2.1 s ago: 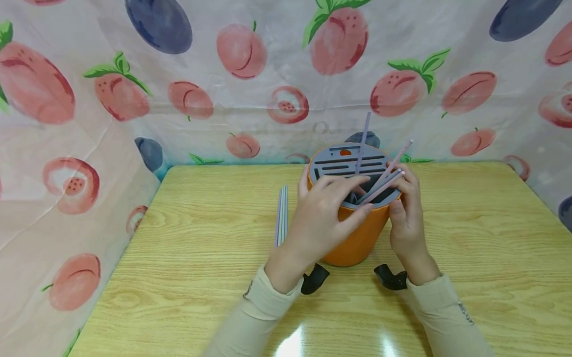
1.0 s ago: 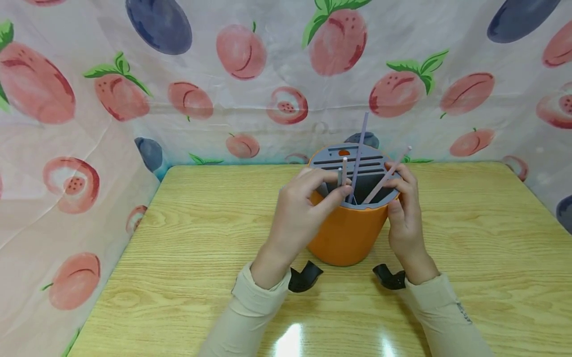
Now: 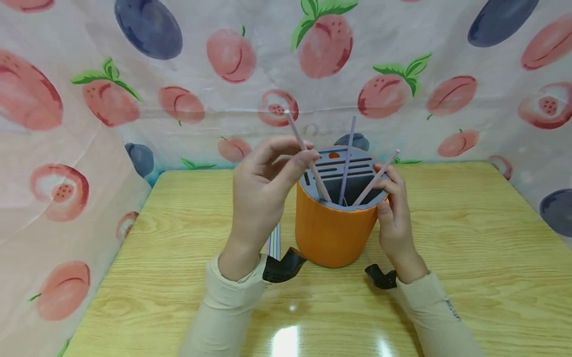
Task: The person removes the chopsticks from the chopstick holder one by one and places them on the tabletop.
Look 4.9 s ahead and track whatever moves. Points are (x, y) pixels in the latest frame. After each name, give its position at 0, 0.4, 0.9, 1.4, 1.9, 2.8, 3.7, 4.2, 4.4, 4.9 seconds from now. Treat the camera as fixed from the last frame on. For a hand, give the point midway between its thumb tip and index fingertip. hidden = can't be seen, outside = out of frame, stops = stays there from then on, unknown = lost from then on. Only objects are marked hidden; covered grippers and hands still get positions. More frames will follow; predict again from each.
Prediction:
pink chopstick: (307, 156) (248, 181) (217, 178) (248, 176) (255, 189) (259, 226) (263, 230) (265, 232) stops
left hand: (310, 156) (239, 171) (211, 160) (246, 149) (259, 163) (259, 181) (269, 193) (272, 199) stops

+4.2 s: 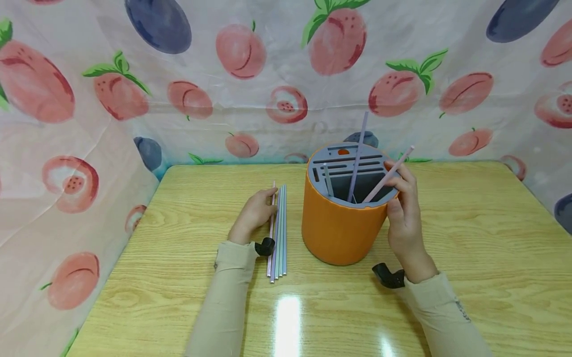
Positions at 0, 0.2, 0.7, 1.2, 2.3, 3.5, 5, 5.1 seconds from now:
blue chopstick: (328, 181) (328, 181) (328, 181) (328, 181) (342, 185) (322, 174) (236, 153) (243, 155)
left hand: (279, 196) (279, 197) (280, 197) (292, 177) (340, 203) (328, 183) (240, 145) (247, 147)

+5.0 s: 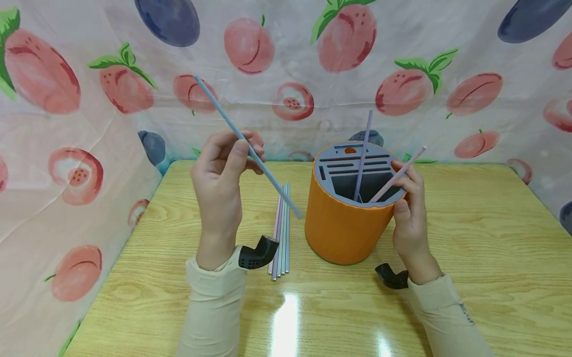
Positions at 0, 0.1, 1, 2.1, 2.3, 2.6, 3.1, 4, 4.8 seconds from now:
blue chopstick: (248, 147) (255, 150) (271, 171) (272, 227) stops
pink chopstick: (398, 175) (398, 175) (398, 175) (398, 175) (398, 175) (398, 175) (398, 175) (398, 175) (338, 163)
purple chopstick: (363, 156) (363, 156) (363, 156) (363, 156) (363, 156) (363, 156) (363, 156) (379, 157) (392, 172)
left hand: (251, 140) (258, 142) (277, 159) (278, 194) (285, 194) (296, 189) (315, 169) (376, 203) (350, 184)

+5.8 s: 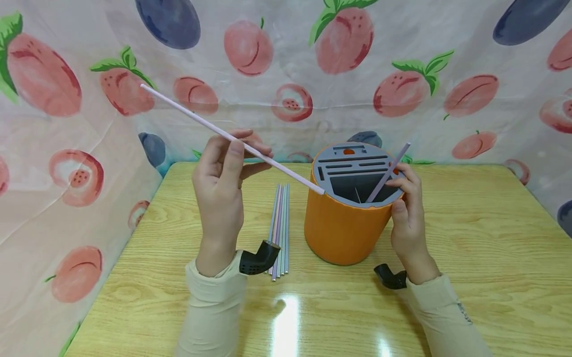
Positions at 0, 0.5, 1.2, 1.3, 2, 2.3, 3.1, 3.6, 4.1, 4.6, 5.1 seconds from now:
pink chopstick: (232, 139) (268, 156) (266, 190) (266, 196) (265, 226) stops
purple chopstick: (389, 173) (389, 173) (389, 173) (389, 173) (389, 173) (389, 173) (389, 173) (389, 173) (373, 172) (328, 162) (240, 137)
left hand: (252, 138) (277, 156) (272, 179) (271, 181) (271, 200) (278, 200) (321, 177) (363, 201) (368, 203) (343, 185) (263, 142)

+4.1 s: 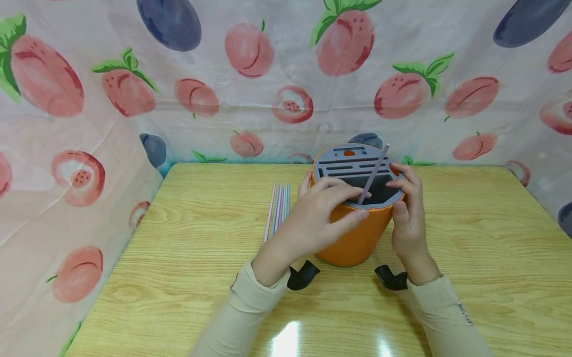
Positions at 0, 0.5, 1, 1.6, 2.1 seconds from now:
purple chopstick: (374, 175) (328, 164) (240, 139) (260, 161) (257, 187)
left hand: (368, 205) (344, 187) (264, 144) (270, 164) (264, 183)

